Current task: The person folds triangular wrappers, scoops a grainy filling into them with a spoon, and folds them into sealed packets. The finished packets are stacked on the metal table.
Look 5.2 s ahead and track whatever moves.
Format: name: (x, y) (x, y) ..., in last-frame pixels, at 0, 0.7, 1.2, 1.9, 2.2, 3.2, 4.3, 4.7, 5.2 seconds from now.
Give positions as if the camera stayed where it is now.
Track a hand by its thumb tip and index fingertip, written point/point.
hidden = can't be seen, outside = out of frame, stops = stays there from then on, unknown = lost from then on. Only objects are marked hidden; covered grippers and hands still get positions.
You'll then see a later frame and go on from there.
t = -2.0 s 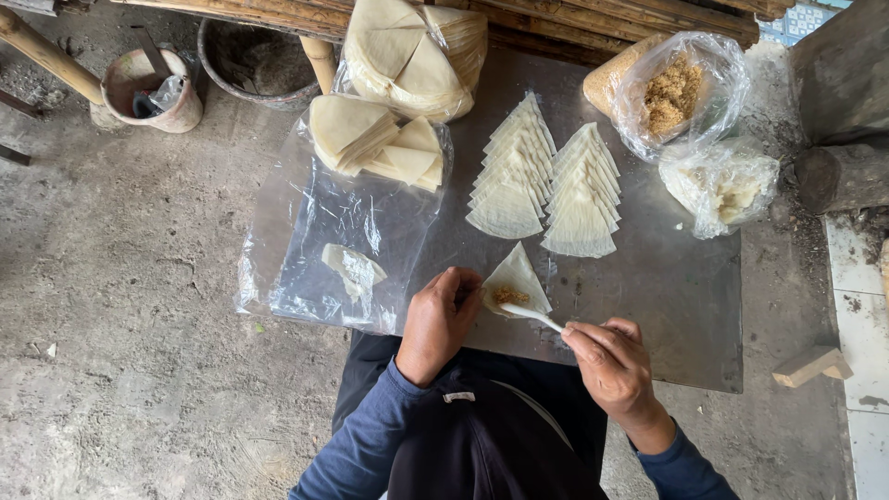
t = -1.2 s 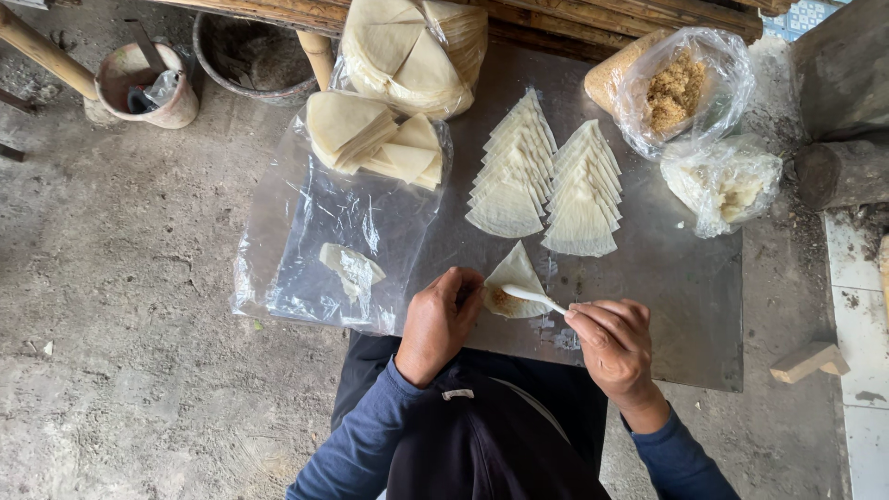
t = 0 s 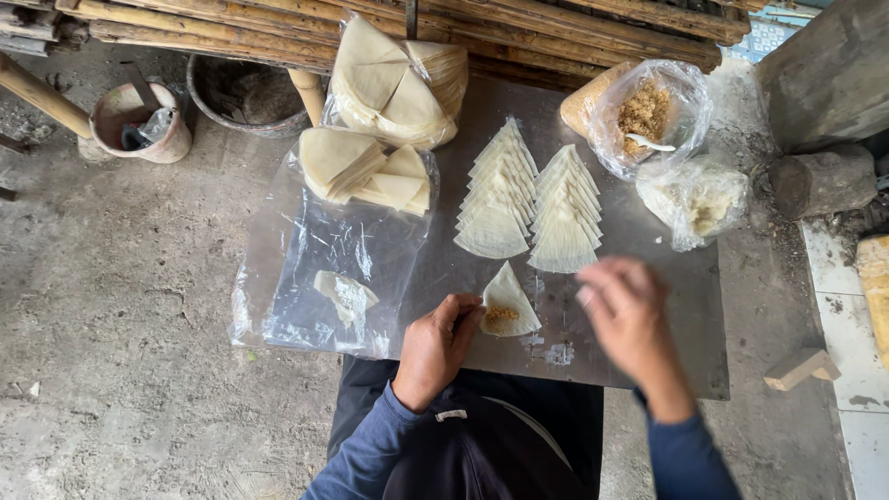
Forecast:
triangular pastry wrapper: (508, 304) (505, 303) (502, 298) (502, 294) (501, 293) (503, 286) (504, 284) stops
left hand: (479, 314)/(474, 302) (490, 325)/(487, 307) (491, 326)/(491, 309) (493, 337)/(497, 315) (493, 332)/(495, 312) (495, 301)/(496, 292) (488, 305)/(488, 298) (495, 304)/(489, 296) (493, 299)/(493, 291)
right hand: (582, 293)/(583, 277) (531, 326)/(526, 314) (514, 329)/(515, 312) (515, 331)/(507, 311) (505, 342)/(507, 316) (510, 306)/(508, 295) (505, 320)/(508, 299) (504, 312)/(507, 302) (504, 305)/(506, 296)

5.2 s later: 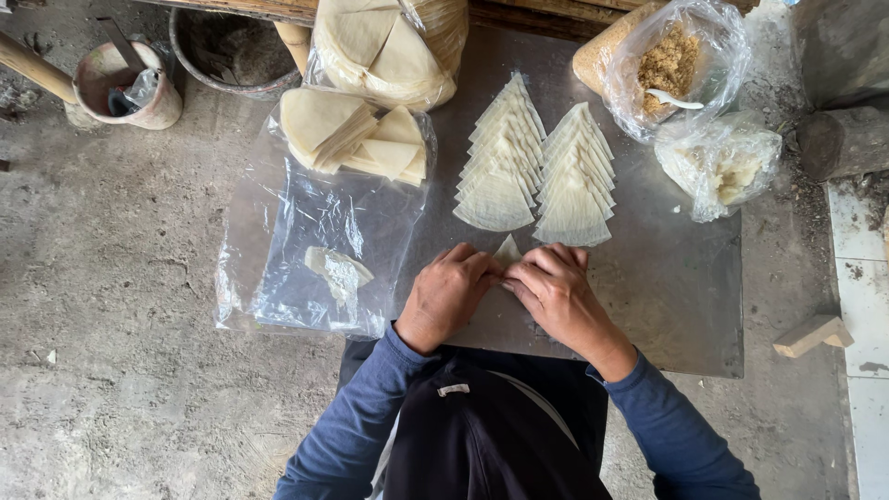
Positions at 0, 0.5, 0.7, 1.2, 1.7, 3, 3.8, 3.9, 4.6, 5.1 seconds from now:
triangular pastry wrapper: (506, 257) (508, 256) (508, 256) (507, 255) (505, 255) (499, 263) (497, 383) hidden hidden hidden
triangular pastry wrapper: hidden hidden hidden hidden hidden hidden (488, 216) (488, 216) (495, 209) (514, 179)
left hand: (494, 280)/(494, 272) (497, 273)/(492, 264) (497, 266)/(493, 261) (496, 267)/(493, 258) (495, 262)/(492, 251) (474, 270)/(485, 248) (449, 238)/(438, 223) (457, 228)/(441, 220) (466, 203)/(450, 203) (472, 206)/(465, 196)
right hand: (506, 286)/(508, 276) (508, 282)/(511, 272) (510, 278)/(511, 264) (513, 273)/(513, 257) (518, 267)/(516, 253) (503, 281)/(505, 246) (504, 389)/(505, 378) (497, 349)/(501, 343) (506, 301)/(513, 278) (526, 163)/(526, 159)

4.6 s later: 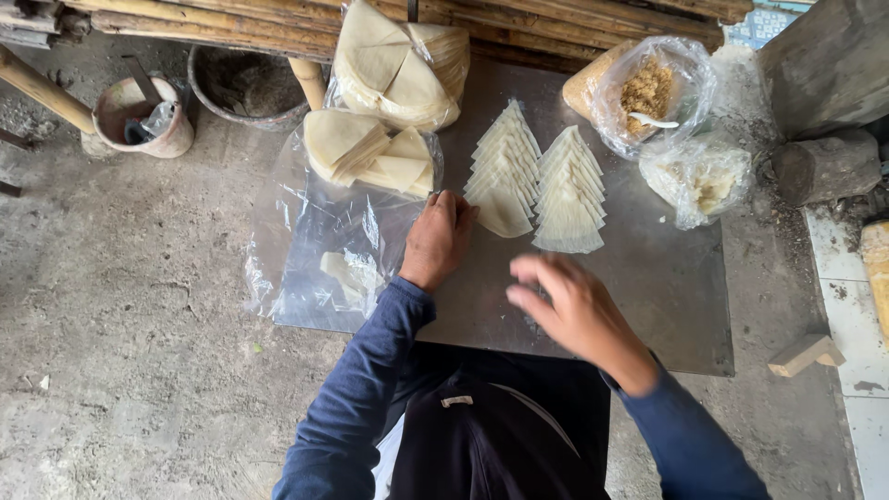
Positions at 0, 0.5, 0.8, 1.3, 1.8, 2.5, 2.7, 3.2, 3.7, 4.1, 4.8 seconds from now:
white plastic spoon: (653, 121) (653, 121) (653, 121) (653, 121) (653, 121) (662, 114) (667, 120) (653, 115) (665, 144) (549, 256) (523, 272)
triangular pastry wrapper: (500, 214) (516, 189) (560, 156) (502, 259) (505, 271) stops
left hand: (473, 209)/(459, 211) (479, 211)/(473, 202) (481, 217)/(478, 204) (472, 264)/(466, 253) (477, 279)/(466, 264) (477, 278)/(468, 267) (478, 279)/(469, 268) (480, 279)/(469, 269) (476, 280)/(467, 268) (472, 277)/(463, 268) (470, 276)/(460, 265)
right hand: (513, 293)/(519, 272) (526, 175)/(526, 172) (576, 136)/(575, 134) (493, 292)/(488, 276) (624, 186)/(632, 167) (677, 127)/(675, 114) (682, 121)/(682, 118) (661, 122)/(663, 117) (684, 160)/(685, 147) (583, 270)/(577, 255) (556, 284)/(549, 271)

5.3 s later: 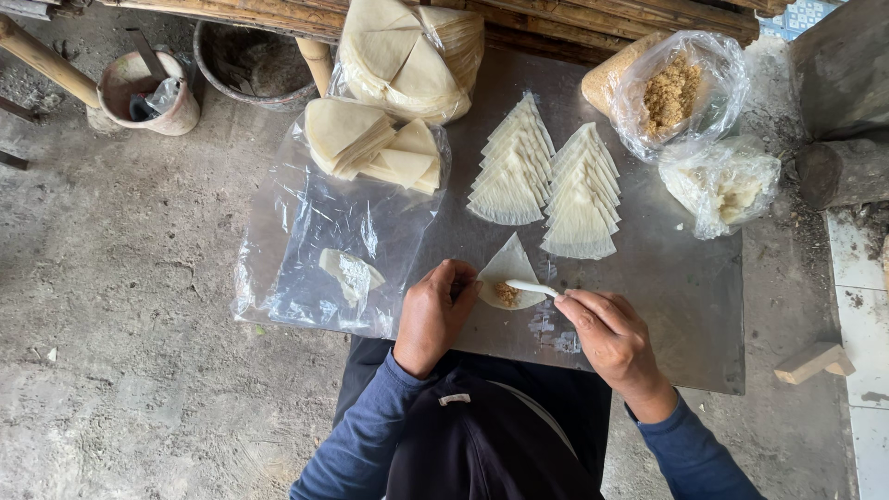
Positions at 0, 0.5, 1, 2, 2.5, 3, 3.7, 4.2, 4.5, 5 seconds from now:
white plastic spoon: (533, 287) (534, 301) (526, 297) (529, 285) (696, 99) (665, 125) stops
left hand: (477, 284)/(468, 273) (477, 283)/(468, 274) (479, 284)/(469, 274) (476, 280)/(471, 274) (475, 281)/(470, 272) (483, 288)/(480, 279) (495, 296)/(496, 276) (499, 299)/(497, 279) (500, 298)/(503, 281) (501, 309)/(506, 286)
right hand: (565, 308)/(557, 294) (568, 320)/(561, 308) (561, 316)/(554, 307) (559, 304)/(553, 296) (720, 123)/(713, 109) (551, 308)/(548, 291) (540, 296)/(535, 281) (522, 299)/(526, 283) (521, 303)/(516, 287) (522, 312)/(512, 291)

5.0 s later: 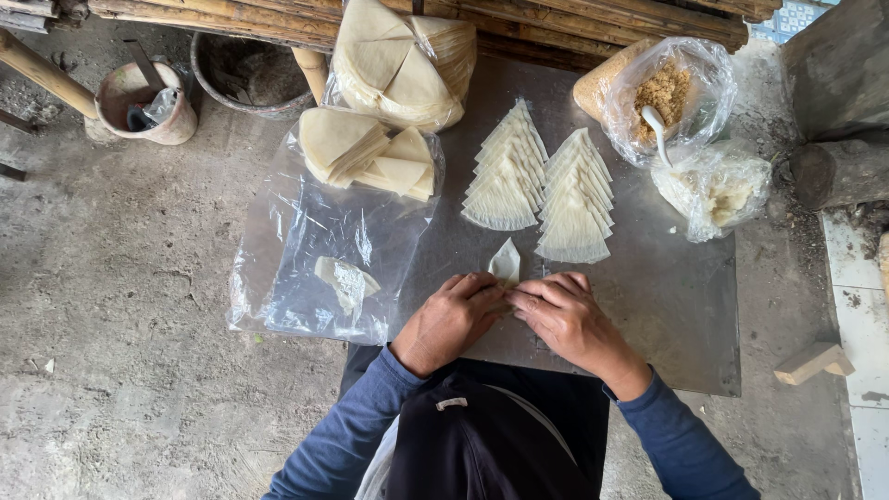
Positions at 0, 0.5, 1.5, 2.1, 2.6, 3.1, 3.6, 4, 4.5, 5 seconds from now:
left hand: (498, 315)/(502, 292) (497, 307)/(500, 289) (499, 294)/(498, 283) (503, 284)/(498, 272) (500, 291)/(499, 281) (501, 282)/(498, 272) (499, 279)/(496, 270) (494, 269)/(495, 260) (496, 265)/(496, 254) (494, 263)/(500, 248)
right hand: (519, 318)/(508, 297) (510, 311)/(508, 290) (519, 297)/(516, 285) (516, 294)/(513, 282) (513, 301)/(515, 286) (510, 293)/(511, 281) (510, 283)/(510, 274) (511, 278)/(511, 268) (513, 269)/(514, 260) (516, 264)/(514, 255)

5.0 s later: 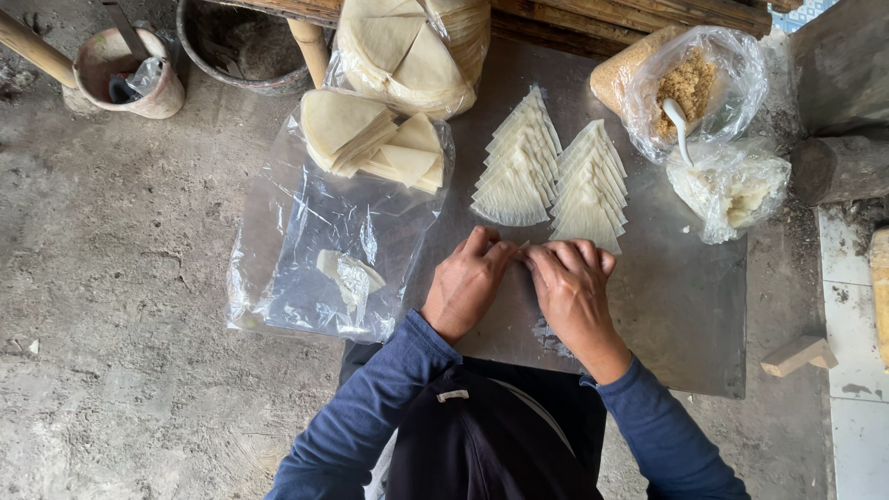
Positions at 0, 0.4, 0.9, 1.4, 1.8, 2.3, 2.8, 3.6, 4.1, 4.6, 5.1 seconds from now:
triangular pastry wrapper: (521, 253) (522, 264) (517, 259) (518, 309) (496, 352) hidden hidden hidden hidden hidden hidden
triangular pastry wrapper: hidden hidden hidden hidden (521, 201) (521, 201) (509, 188) (545, 212) (522, 258) stops
left hand: (503, 260)/(510, 244) (499, 271)/(507, 252) (495, 261)/(499, 238) (486, 263)/(489, 244) (487, 214)/(474, 204) (489, 195)/(477, 192) (492, 192)/(482, 190) (493, 213)/(490, 204) (494, 262)/(484, 246) (495, 265)/(486, 255) (494, 264)/(486, 253)
right hand: (526, 262)/(524, 252) (527, 277)/(527, 263) (517, 282)/(529, 229) (532, 321)/(531, 314) (507, 359)/(508, 347) (505, 418)/(495, 390) (509, 211)/(519, 189) (550, 234)/(545, 221) (554, 259)/(555, 241) (649, 169)/(673, 131) (658, 156)/(667, 132)

